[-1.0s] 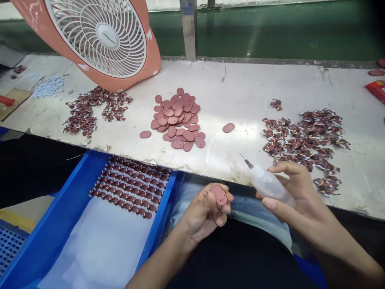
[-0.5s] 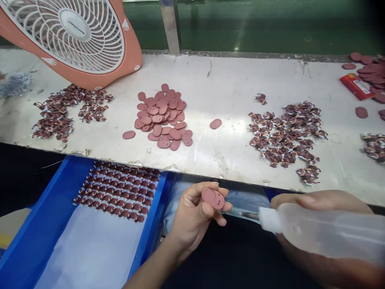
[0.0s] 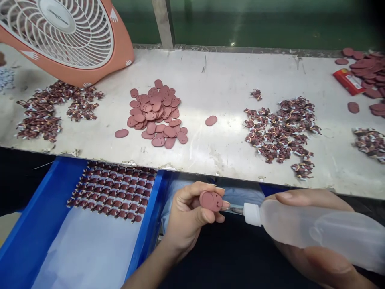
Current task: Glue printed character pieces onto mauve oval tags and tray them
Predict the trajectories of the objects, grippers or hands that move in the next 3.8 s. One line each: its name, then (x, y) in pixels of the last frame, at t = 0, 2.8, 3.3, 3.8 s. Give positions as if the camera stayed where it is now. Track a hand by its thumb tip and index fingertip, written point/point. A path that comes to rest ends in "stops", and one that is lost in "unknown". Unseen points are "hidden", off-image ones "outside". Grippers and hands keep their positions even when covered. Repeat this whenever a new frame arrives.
clear glue bottle with needle tip: (313, 230) (323, 203) (214, 147) (218, 152)
mauve oval tag: (211, 201) (203, 198) (202, 193) (201, 189)
left hand: (213, 218)/(212, 191) (204, 210)/(199, 184) unknown
right hand: (312, 258)/(283, 200) outside/(282, 170) (205, 160)/(211, 133) (288, 184)/(294, 169)

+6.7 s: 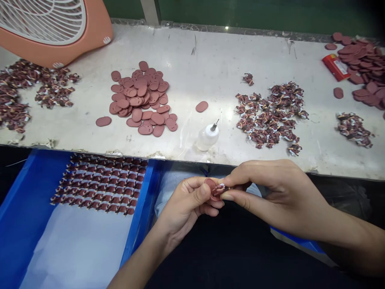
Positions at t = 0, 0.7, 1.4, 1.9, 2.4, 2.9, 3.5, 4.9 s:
mauve oval tag: (212, 189) (211, 197) (213, 217) (203, 192) (204, 185) (202, 183) (198, 182) (130, 219)
brown and white character piece: (219, 189) (222, 209) (230, 243) (210, 201) (209, 191) (206, 181) (203, 183) (132, 218)
left hand: (211, 183)/(217, 198) (214, 204)/(218, 193) (229, 241)/(221, 206) (201, 195)/(211, 199) (202, 186)/(211, 193) (192, 176)/(212, 182) (183, 174)/(208, 187) (132, 221)/(135, 218)
right hand: (226, 192)/(225, 193) (232, 210)/(223, 208) (243, 243)/(227, 226) (221, 204)/(211, 201) (217, 193)/(212, 192) (223, 178)/(215, 166) (206, 189)/(200, 186) (189, 201)/(186, 203)

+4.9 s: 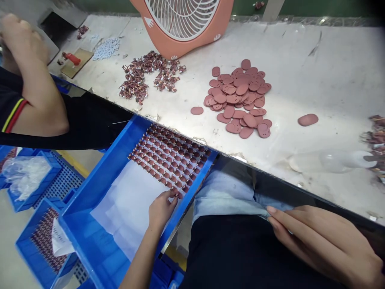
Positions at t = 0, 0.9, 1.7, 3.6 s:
mauve oval tag: (263, 130) (263, 130) (266, 151) (344, 227)
left hand: (176, 197)/(177, 195) (183, 176)/(181, 171) (263, 155)/(264, 149) (364, 251)/(345, 218)
right hand: (273, 215)/(272, 216) (340, 193)/(375, 185) (376, 176)/outside (379, 223)/(332, 224)

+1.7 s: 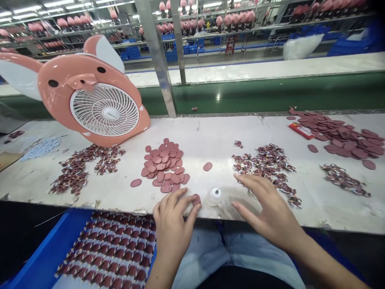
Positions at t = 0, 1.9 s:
mauve oval tag: (196, 200) (221, 253)
left hand: (193, 205)/(194, 200) (220, 269)/(225, 243)
right hand: (236, 200)/(235, 177) (240, 236)/(239, 248)

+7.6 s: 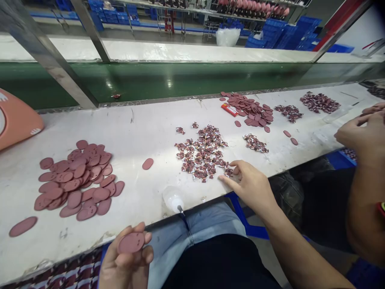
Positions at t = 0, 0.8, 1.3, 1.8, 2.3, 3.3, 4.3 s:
mauve oval tag: (131, 242) (132, 192) (157, 231) (154, 242) (159, 257) (161, 253) (162, 249)
brown and white character piece: (229, 173) (182, 168) (174, 217) (173, 218) (167, 245) (166, 252) (166, 253)
left hand: (137, 242)/(133, 226) (126, 190)/(131, 185) (151, 230)/(159, 219) (148, 239)/(160, 227) (146, 255)/(169, 247) (153, 249)/(172, 246) (157, 244)/(169, 237)
right hand: (223, 176)/(231, 168) (180, 161)/(173, 164) (179, 214)/(173, 210) (176, 229)/(171, 219) (172, 250)/(164, 247) (174, 251)/(165, 255) (173, 251)/(165, 258)

